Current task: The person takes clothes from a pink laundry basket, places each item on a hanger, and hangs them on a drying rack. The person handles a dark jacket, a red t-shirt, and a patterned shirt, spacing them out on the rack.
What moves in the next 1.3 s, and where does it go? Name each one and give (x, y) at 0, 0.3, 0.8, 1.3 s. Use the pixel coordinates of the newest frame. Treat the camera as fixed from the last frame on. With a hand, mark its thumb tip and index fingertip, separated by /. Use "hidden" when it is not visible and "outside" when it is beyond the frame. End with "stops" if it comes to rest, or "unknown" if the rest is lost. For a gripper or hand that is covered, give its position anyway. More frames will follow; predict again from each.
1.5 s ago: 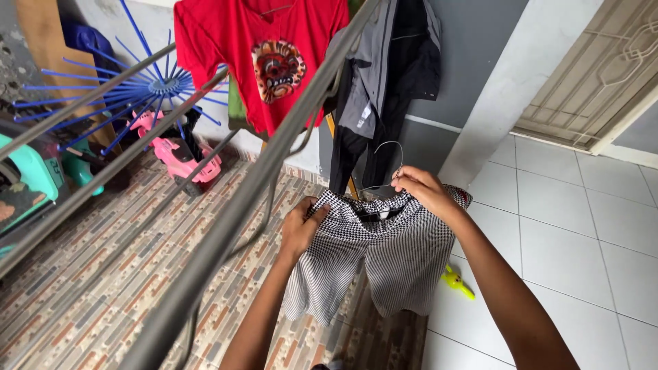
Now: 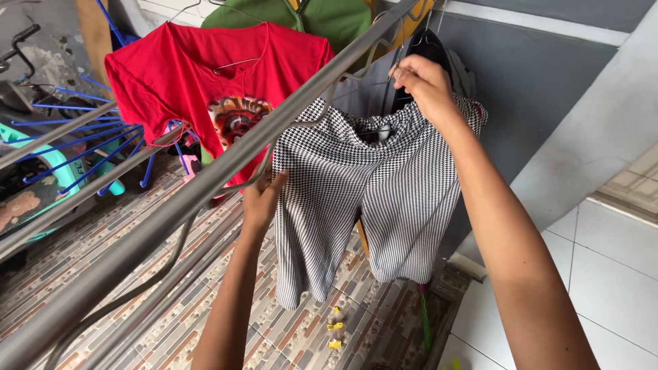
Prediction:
black and white checkered shorts: (365, 185) (367, 167) (342, 161) (342, 161)
thin wire hanger: (396, 80) (400, 66) (366, 61) hidden
left hand: (284, 174)/(281, 177) (293, 170)/(284, 158) (266, 200)/(261, 189) (99, 349)/(103, 337)
right hand: (397, 72)/(392, 73) (398, 66)/(400, 61) (328, 116)/(338, 106) (134, 278)/(130, 266)

